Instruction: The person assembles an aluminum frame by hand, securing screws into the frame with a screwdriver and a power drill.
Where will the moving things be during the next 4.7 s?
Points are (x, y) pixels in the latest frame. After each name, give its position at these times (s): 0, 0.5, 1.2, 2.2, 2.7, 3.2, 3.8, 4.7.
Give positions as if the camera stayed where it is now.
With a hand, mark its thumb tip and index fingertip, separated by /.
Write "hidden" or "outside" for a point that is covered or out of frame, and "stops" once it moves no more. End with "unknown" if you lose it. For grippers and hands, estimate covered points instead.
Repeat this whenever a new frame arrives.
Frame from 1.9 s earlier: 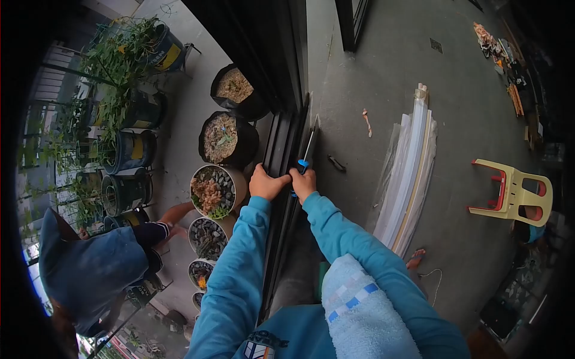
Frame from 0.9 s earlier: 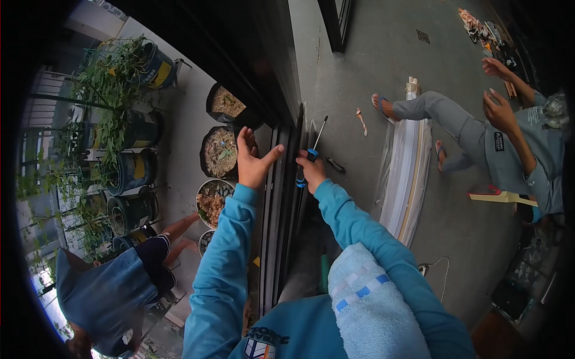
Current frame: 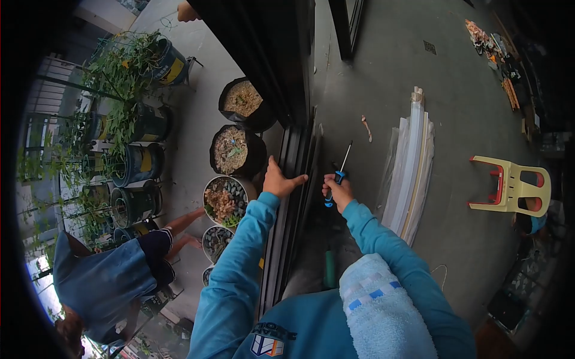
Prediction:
blue and black screwdriver: (340, 175) (288, 175) (271, 159) (277, 156) (275, 154) (275, 155) (273, 155) (280, 183)
left hand: (305, 177)/(271, 155) (287, 190)/(286, 179) (263, 170)/(276, 167) (273, 167)/(279, 164) (268, 172)/(276, 167) (260, 170)/(275, 165) (276, 168)/(273, 161) (284, 195)/(275, 186)
right hand: (326, 179)/(326, 179) (287, 176)/(292, 171) (284, 124)/(280, 123) (286, 125)/(277, 126) (287, 121)/(276, 123) (285, 120)/(276, 122) (297, 130)/(288, 131) (332, 275)/(324, 273)

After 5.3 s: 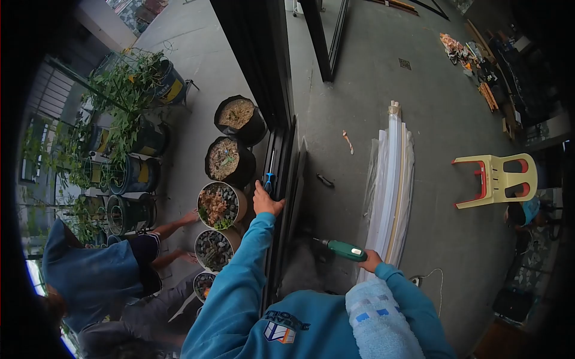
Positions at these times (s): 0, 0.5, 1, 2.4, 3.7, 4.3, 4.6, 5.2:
green corded power drill: (347, 250) (400, 269) (383, 273) hidden hidden hidden hidden (397, 257)
left hand: (284, 200)/(256, 180) (284, 201)/(253, 189) (390, 265)/(357, 204) unknown
right hand: (357, 266)/(356, 258) (392, 277)/(393, 266) (364, 243)/(375, 229) unknown

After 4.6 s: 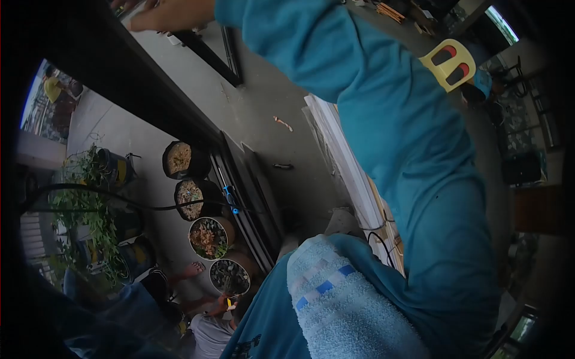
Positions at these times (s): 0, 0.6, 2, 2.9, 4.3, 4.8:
green corded power drill: (66, 189) (329, 184) (400, 191) (393, 188) (390, 195) (396, 195)
right hand: (132, 21)/outside (377, 298)/(375, 297) (413, 205)/(413, 208) (416, 198)/(423, 200) (416, 202)/(417, 202) (419, 199)/(424, 204)

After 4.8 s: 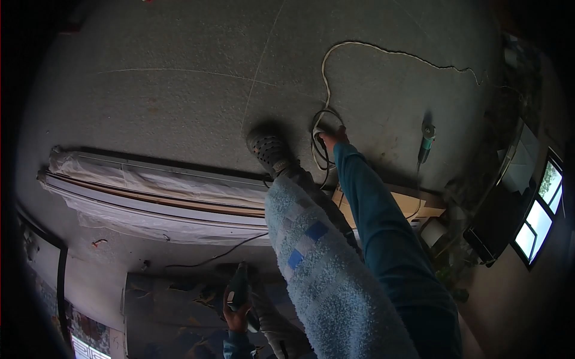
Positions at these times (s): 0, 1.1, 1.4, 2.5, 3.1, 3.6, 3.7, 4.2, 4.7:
white power strip with cord: (319, 134) outside hidden hidden hidden hidden hidden hidden hidden
right hand: (323, 135)/(343, 127) outside outside unknown

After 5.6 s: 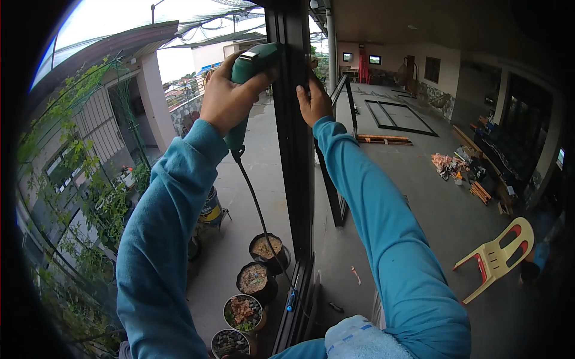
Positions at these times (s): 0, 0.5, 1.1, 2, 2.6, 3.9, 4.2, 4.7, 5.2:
green corded power drill: (253, 66) (277, 68) (242, 45) (247, 49) (247, 48) (218, 128) (224, 75) (233, 68) (236, 62)
left hand: (271, 74)/(254, 61) (286, 87)/(271, 54) (257, 47)/(243, 48) (261, 47)/(249, 56) (262, 44)/(250, 54) (219, 131)/(216, 125) (234, 74)/(230, 72) (247, 69)/(236, 66) (252, 65)/(239, 59)

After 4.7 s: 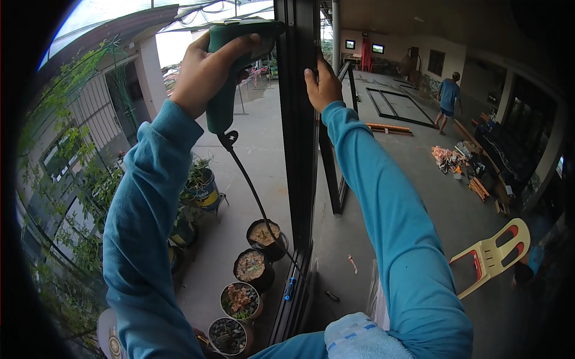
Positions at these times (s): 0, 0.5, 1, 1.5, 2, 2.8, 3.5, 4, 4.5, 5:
green corded power drill: (239, 43) (242, 37) (239, 35) (238, 40) (241, 38) (243, 41) (244, 39) (236, 47) (239, 42) (260, 37)
left hand: (256, 44)/(242, 42) (261, 39)/(246, 35) (269, 17)/(262, 21) (254, 35)/(239, 33) (255, 32)/(251, 27) (268, 32)/(263, 26) (263, 31)/(259, 27) (286, 16)/(272, 17) (275, 8)/(274, 22) (283, 34)/(263, 38)

